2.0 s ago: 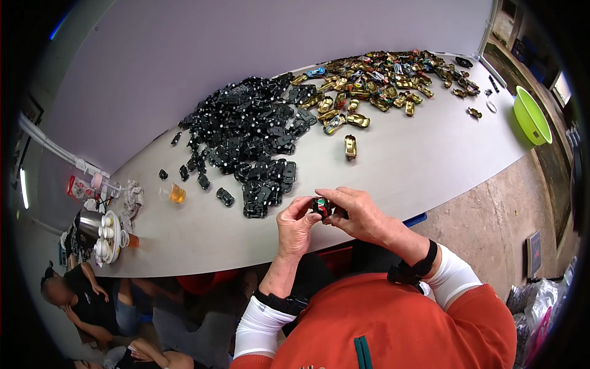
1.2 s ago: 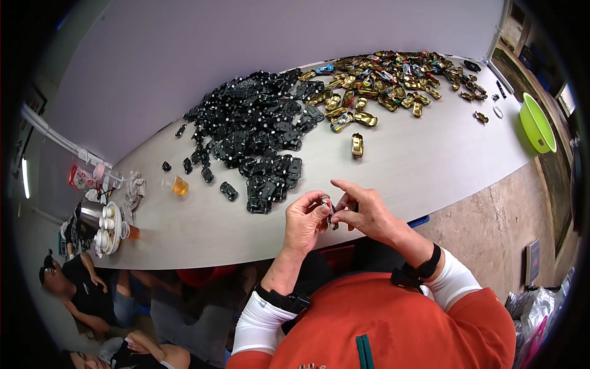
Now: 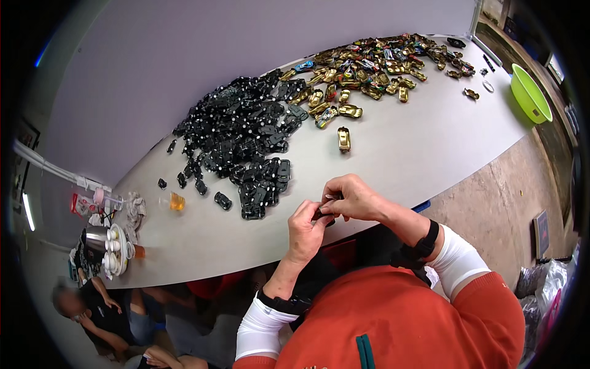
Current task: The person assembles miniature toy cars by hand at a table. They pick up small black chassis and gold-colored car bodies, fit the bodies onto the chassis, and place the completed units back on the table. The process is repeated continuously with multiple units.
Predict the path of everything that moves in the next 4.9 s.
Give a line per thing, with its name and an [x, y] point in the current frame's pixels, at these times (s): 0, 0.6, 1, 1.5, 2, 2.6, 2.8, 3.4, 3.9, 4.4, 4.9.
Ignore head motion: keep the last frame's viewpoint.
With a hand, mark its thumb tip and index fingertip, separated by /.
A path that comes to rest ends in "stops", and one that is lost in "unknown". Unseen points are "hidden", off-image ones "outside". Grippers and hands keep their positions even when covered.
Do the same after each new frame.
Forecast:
toy car with red-green body and black chassis: [324, 215] [320, 211] [320, 215] [301, 204] [309, 206] [343, 254] hidden hidden hidden hidden hidden
black toy car chassis: hidden hidden hidden hidden hidden hidden hidden [275, 190] [301, 207] [314, 199] [313, 191]
gold car body with red-green markings: [344, 139] [344, 139] [344, 139] [344, 139] [344, 139] [344, 139] [344, 139] [344, 139] [344, 139] [324, 160] [332, 149]
gold car body with blue and red markings: hidden hidden hidden hidden hidden hidden hidden hidden hidden [322, 160] [342, 158]
left hand: [331, 213]/[328, 205] [325, 212]/[324, 205] [327, 215]/[328, 208] [299, 199]/[298, 197] [308, 201]/[302, 199] [349, 260]/[348, 248] [349, 247]/[346, 232] [272, 212]/[270, 201] [294, 205]/[297, 194] [306, 200]/[311, 185] [309, 186]/[314, 180]
right hand: [325, 208]/[329, 204] [335, 202]/[332, 199] [332, 209]/[332, 203] [333, 209]/[328, 206] [327, 212]/[328, 210] [329, 194]/[329, 189] [294, 194]/[289, 188] [279, 175]/[285, 180] [348, 152]/[353, 150] [335, 161]/[335, 161] [346, 151]/[345, 153]

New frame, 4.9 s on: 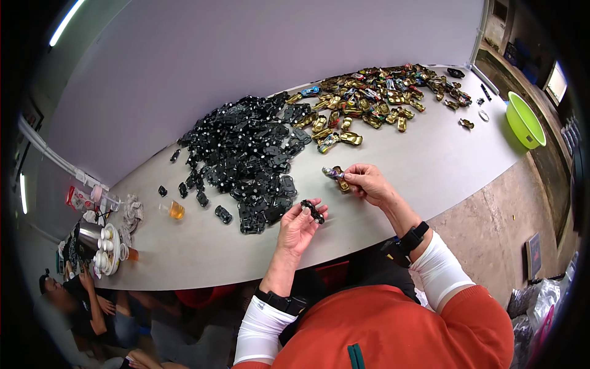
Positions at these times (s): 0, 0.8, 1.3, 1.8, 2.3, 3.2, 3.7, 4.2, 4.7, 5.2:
black toy car chassis: [313, 211] [310, 219] [321, 219] [317, 219] [305, 219] [319, 222] [326, 229] [307, 223] [313, 225] [305, 221]
gold car body with red-green markings: [333, 173] [344, 181] [333, 204] [325, 198] [326, 210] [321, 219] [324, 224] [316, 220] [317, 225] hidden
gold car body with blue and red markings: [342, 182] [362, 150] stops
left hand: [309, 207]/[314, 201] [303, 217]/[309, 208] [315, 219]/[320, 209] [309, 221]/[313, 207] [299, 220]/[302, 204] [323, 231]/[317, 211] [325, 229]/[325, 213] [302, 214]/[300, 217] [314, 217]/[304, 220] [303, 212]/[296, 218]
right hand: [345, 175]/[345, 177] [350, 185]/[349, 178] [336, 196]/[329, 187] [324, 195]/[326, 201] [331, 214]/[323, 204] [328, 228]/[321, 209] [330, 230]/[322, 205] [332, 224]/[325, 224] [325, 227]/[327, 226] [332, 223]/[325, 219]

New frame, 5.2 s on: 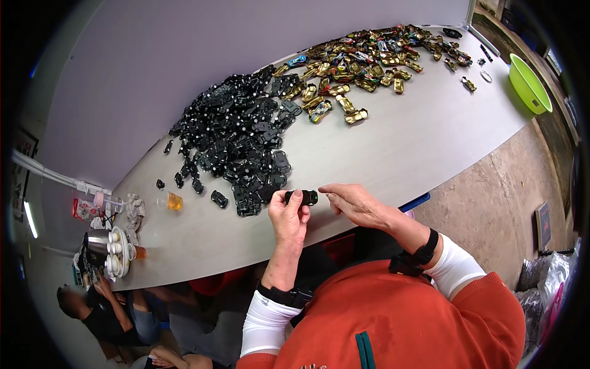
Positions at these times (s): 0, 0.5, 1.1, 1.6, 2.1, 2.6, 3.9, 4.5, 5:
black toy car chassis: [301, 197] [308, 199] [313, 200] [321, 207] [317, 208] [317, 210] [316, 211] hidden hidden
left hand: [298, 189]/[292, 195] [308, 191]/[296, 195] [320, 196]/[318, 188] [329, 211]/[329, 203] [323, 210]/[324, 204] [324, 211]/[326, 206] [322, 212]/[325, 207] [329, 236]/[326, 235] [313, 257]/[318, 251]
right hand: [329, 198]/[322, 194] [328, 204]/[330, 205] [337, 192]/[337, 198] [331, 203]/[334, 202] [333, 206]/[332, 208] [331, 210]/[336, 208] [333, 207]/[333, 210] [355, 155]/[356, 152] [281, 192]/[278, 181]

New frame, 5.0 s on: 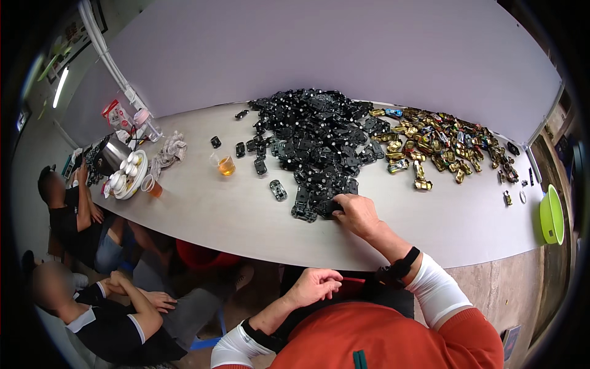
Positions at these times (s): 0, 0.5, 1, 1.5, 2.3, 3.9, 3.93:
gold car body with blue and red markings: [422, 185] [422, 185] [422, 185] [420, 185] [379, 209] [392, 229] [390, 229]
black toy car chassis: [335, 208] [363, 226] [357, 225] [351, 231] [363, 230] [371, 228] [372, 229]
left hand: [337, 282]/[341, 278] [355, 229]/[363, 215] [354, 227]/[361, 217] [347, 231]/[354, 224] [361, 233]/[365, 222] [370, 235]/[372, 220] [371, 236]/[373, 220]
right hand: [336, 213]/[338, 202] [373, 225]/[371, 231] [379, 225]/[374, 229] [424, 189]/[424, 186] [381, 219]/[381, 220] [383, 241]/[390, 229] [383, 241]/[390, 229]

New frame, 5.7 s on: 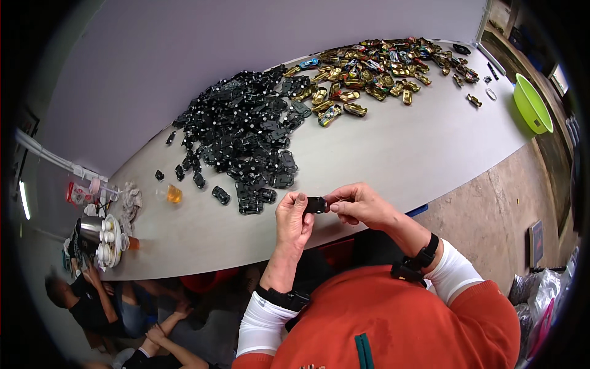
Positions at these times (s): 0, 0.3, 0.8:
left hand: [300, 194]/[302, 201] [314, 194]/[307, 198] [311, 199]/[305, 197]

